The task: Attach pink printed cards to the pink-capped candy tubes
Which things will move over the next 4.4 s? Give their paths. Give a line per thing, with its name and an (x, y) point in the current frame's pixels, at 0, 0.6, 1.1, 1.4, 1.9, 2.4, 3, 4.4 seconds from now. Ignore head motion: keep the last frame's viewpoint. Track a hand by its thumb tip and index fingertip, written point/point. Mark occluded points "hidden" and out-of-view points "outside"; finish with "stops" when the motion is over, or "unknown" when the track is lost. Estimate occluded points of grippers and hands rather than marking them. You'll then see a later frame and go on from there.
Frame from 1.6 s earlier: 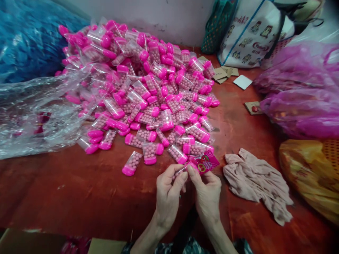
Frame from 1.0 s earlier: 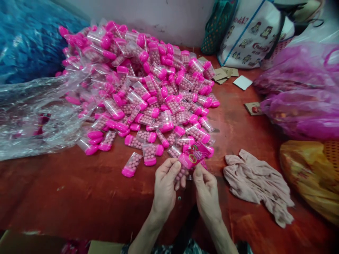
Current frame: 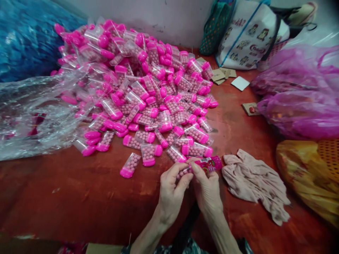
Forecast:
pink-capped candy tube: (185, 171) (187, 173) (186, 167) (182, 165) (180, 178) (182, 180) (183, 178) (178, 177)
pink printed card sleeve: (208, 164) (210, 166) (198, 154) (191, 152) (181, 158) (177, 157) (178, 155) (170, 161)
left hand: (189, 173)/(191, 170) (194, 176)/(193, 174) (186, 166)/(186, 162) (179, 165)/(179, 157) (181, 163)/(181, 164) (187, 170)/(191, 172) (186, 168)/(189, 176) (177, 165)/(184, 160)
right hand: (191, 165)/(190, 164) (193, 164)/(194, 162) (188, 164)/(185, 168) (179, 169)/(178, 165) (186, 181)/(178, 174) (186, 188)/(185, 173) (189, 177)/(182, 170) (176, 180)/(175, 194)

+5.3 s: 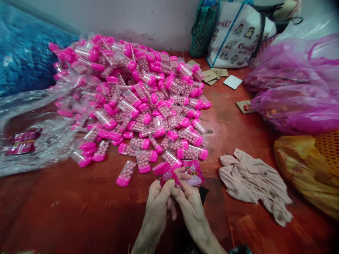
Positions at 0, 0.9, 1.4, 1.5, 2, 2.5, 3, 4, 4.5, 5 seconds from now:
pink printed card sleeve: (193, 172) (193, 172) (193, 172) (190, 173) (194, 171) (202, 176) (200, 174) (201, 173) (205, 166) (202, 167)
right hand: (170, 186)/(164, 194) (216, 181)/(220, 172) (196, 176)/(198, 171) (193, 176)/(198, 173) (205, 173)/(199, 171) (207, 174)/(203, 181) (194, 182)/(194, 186) (187, 179)/(188, 180) (197, 168)/(194, 179) (199, 168)/(194, 179)

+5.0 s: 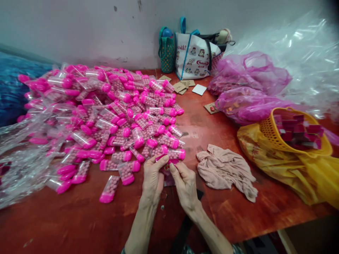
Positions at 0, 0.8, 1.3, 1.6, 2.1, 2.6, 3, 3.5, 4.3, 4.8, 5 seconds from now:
pink-capped candy tube: hidden hidden hidden hidden (152, 166) (145, 178) (146, 176) (152, 175) (156, 180) (155, 175) (157, 172)
pink printed card sleeve: (169, 164) (168, 163) (170, 166) (169, 168) (132, 169) (130, 171) (128, 171) (137, 169) (144, 173) (143, 163) (144, 159)
left hand: (170, 157)/(166, 156) (169, 158)/(161, 156) (167, 158)/(167, 158) (167, 160)/(165, 160) (121, 162)/(118, 164) (121, 162)/(118, 163) (119, 162)/(117, 160) (127, 161)/(127, 162) (136, 160)/(135, 161) (143, 158)/(138, 153) (147, 159)/(144, 156)
right hand: (172, 166)/(170, 178) (178, 162)/(177, 173) (177, 163)/(175, 173) (174, 165)/(172, 170) (156, 170)/(156, 166) (150, 187)/(141, 173) (148, 177)/(145, 176) (155, 176)/(151, 171) (157, 174)/(152, 168) (157, 171)/(154, 169) (158, 171)/(157, 169)

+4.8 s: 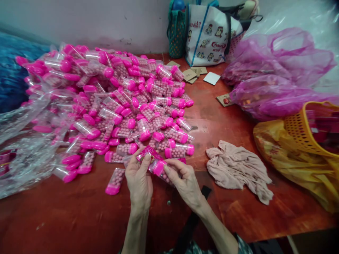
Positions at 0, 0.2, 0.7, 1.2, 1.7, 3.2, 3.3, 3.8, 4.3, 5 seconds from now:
pink-capped candy tube: (164, 173) (165, 169) (167, 168) (171, 168) (172, 169) (171, 170) (172, 170) (172, 167) (175, 167) (180, 166)
pink printed card sleeve: (150, 159) (150, 154) (154, 149) (160, 149) (165, 150) (189, 156) (192, 156) (189, 153) (192, 153) (201, 151)
left hand: (150, 153)/(144, 147) (154, 155)/(150, 151) (158, 156)/(161, 161) (165, 158)/(172, 159) (173, 164)/(176, 164) (179, 172)/(179, 168) (182, 173)/(180, 170) (182, 169)/(178, 168) (179, 168)/(182, 169) (185, 169)/(187, 169)
right hand: (165, 168)/(162, 165) (166, 167)/(164, 165) (170, 164)/(166, 166) (175, 164)/(172, 164) (178, 165)/(175, 165) (173, 166)/(173, 164) (177, 163)/(176, 162) (176, 161)/(175, 167) (177, 161)/(176, 166) (186, 155)/(183, 159)

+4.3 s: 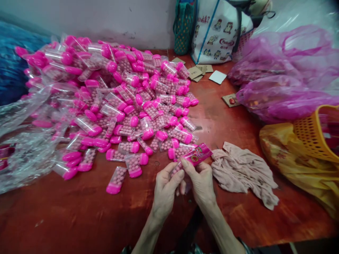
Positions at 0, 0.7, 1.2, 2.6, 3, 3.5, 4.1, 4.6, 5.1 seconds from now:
pink-capped candy tube: (179, 169) (185, 168) (182, 167) (180, 161) (180, 165) (178, 167) (182, 169) (179, 162) (181, 163)
pink printed card sleeve: (198, 155) (207, 153) (199, 156) (194, 149) (197, 153) (193, 157) (200, 155) (194, 148) (193, 146)
left hand: (184, 170)/(186, 171) (190, 171)/(191, 171) (187, 170)/(188, 173) (180, 164)/(183, 164) (181, 167)/(182, 167) (179, 166)/(181, 168) (188, 170)/(185, 170) (180, 164)/(180, 168) (175, 162)/(178, 163)
right hand: (182, 162)/(180, 167) (193, 157)/(188, 160) (182, 161)/(182, 175) (186, 160)/(184, 157) (190, 159)/(185, 164) (187, 163)/(186, 176) (183, 159)/(182, 173) (188, 158)/(185, 166) (186, 160)/(180, 162)

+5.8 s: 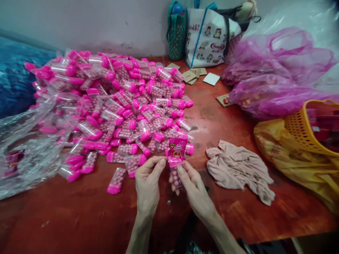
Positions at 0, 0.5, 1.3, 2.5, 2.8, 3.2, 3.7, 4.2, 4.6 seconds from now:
pink-capped candy tube: (175, 172) (174, 174) (173, 176) (171, 173) (173, 172) (174, 168) (180, 179) (161, 179) (161, 181)
pink printed card sleeve: (177, 149) (174, 150) (167, 153) (162, 153) (166, 152) (170, 154) (189, 156) (190, 154) (178, 161)
left hand: (165, 162)/(167, 160) (164, 167)/(169, 165) (161, 160)/(162, 153) (157, 157)/(167, 157) (169, 159)/(173, 156) (176, 165)/(174, 153) (183, 175)/(180, 157) (164, 177)/(161, 166) (173, 175)/(170, 164)
right hand: (179, 167)/(174, 172) (177, 168)/(172, 176) (175, 169)/(172, 178) (171, 168)/(170, 175) (173, 167)/(173, 175) (180, 164)/(177, 167) (192, 156)/(188, 157) (191, 154)/(189, 159) (181, 161)/(177, 170)

